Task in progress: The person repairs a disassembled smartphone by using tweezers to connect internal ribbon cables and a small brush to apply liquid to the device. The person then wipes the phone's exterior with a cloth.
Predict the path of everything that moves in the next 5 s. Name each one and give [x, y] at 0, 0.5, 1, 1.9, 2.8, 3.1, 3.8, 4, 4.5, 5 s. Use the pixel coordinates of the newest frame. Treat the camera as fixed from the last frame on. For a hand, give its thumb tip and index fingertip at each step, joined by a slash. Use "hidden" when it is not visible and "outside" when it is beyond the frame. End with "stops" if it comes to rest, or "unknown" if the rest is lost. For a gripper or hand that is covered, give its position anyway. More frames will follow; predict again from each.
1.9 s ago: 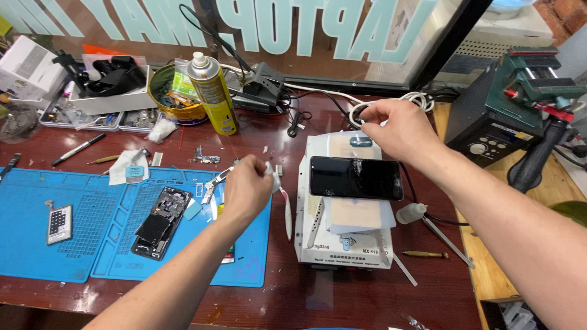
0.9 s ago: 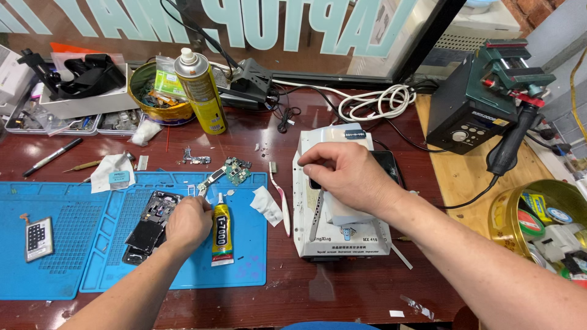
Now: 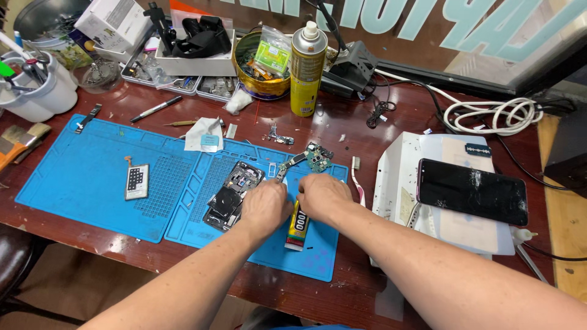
black smartphone with cracked screen: [471, 192] [471, 192] [471, 192] [471, 192] [495, 196] [499, 205] [494, 208] stops
yellow T-7000 glue tube: [299, 223] [299, 223] [290, 220] hidden [385, 253] stops
left hand: [287, 203]/[280, 200] [285, 189]/[290, 191] [282, 190]/[291, 191] [402, 167]/[386, 146] [482, 165]/[455, 158] [474, 169]/[453, 158] [468, 175]/[443, 146] [467, 175]/[446, 152] [471, 174]/[461, 170] [469, 174]/[449, 165]
right hand: [302, 199]/[304, 193] [296, 182]/[294, 185] [288, 182]/[288, 177] [486, 121]/[480, 123] [581, 215]/[581, 207] [581, 205]/[571, 193] [571, 213]/[561, 203] [573, 213]/[566, 205] [578, 218]/[574, 210] [576, 219]/[572, 211]

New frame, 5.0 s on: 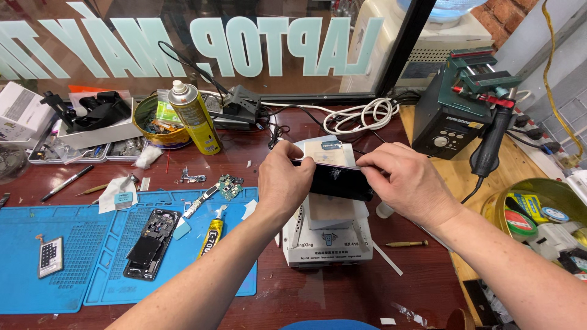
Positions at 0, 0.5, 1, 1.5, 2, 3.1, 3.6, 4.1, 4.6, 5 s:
black smartphone with cracked screen: [334, 181] [341, 180] [343, 181] [347, 181] [344, 179] [343, 178] [343, 180] [342, 180] [338, 181] [326, 181]
double-edge razor blade: [331, 145] [331, 145] [331, 145] [334, 142] [348, 133] [352, 167] [351, 163] [354, 162] [352, 163] [352, 172]
left hand: [307, 160]/[299, 158] [336, 177]/[324, 170] [333, 173]/[324, 169] [333, 166]/[323, 169] [322, 168]/[322, 163] [329, 164]/[329, 166] [329, 166]/[328, 168] [329, 165]/[330, 163] [327, 167]/[325, 164] [250, 175]/[250, 169]
right hand: [367, 169]/[364, 165] [371, 167]/[370, 161] [386, 137]/[375, 134] [337, 147]/[342, 135] [362, 134]/[367, 130] [366, 177]/[366, 169] [361, 167]/[364, 163] [358, 167]/[364, 161] [358, 169]/[363, 162] [359, 176]/[364, 171]

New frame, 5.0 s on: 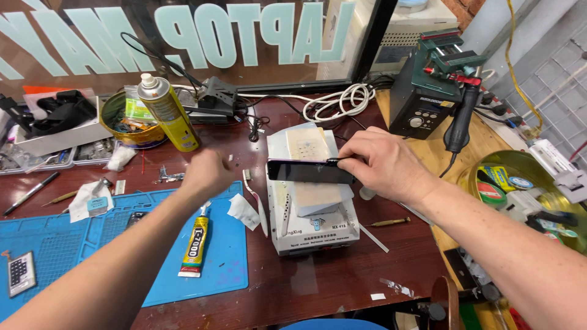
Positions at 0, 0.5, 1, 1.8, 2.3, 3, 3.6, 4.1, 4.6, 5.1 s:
double-edge razor blade: [335, 160] [337, 159] [338, 160] [326, 163] [314, 174] [311, 157] [308, 158] [311, 157] stops
small white wiping cloth: [244, 212] [241, 164] [302, 158] [270, 168] [299, 188] [267, 176] [262, 173] [271, 173] [274, 170] [275, 170]
left hand: [231, 173]/[231, 167] [234, 165]/[233, 166] [286, 161]/[281, 156] [284, 166]/[284, 155] [287, 169]/[288, 161] [284, 167]/[285, 160] [281, 166]/[281, 161] [282, 165]/[283, 160] stops
right hand: [342, 164]/[347, 159] [345, 164]/[349, 159] [344, 166]/[347, 160] [344, 166]/[347, 160] [322, 173]/[325, 170] [319, 172]/[323, 143] [378, 149]/[367, 131] [370, 143]/[362, 139] [342, 157]/[340, 151] [342, 157]/[342, 152]

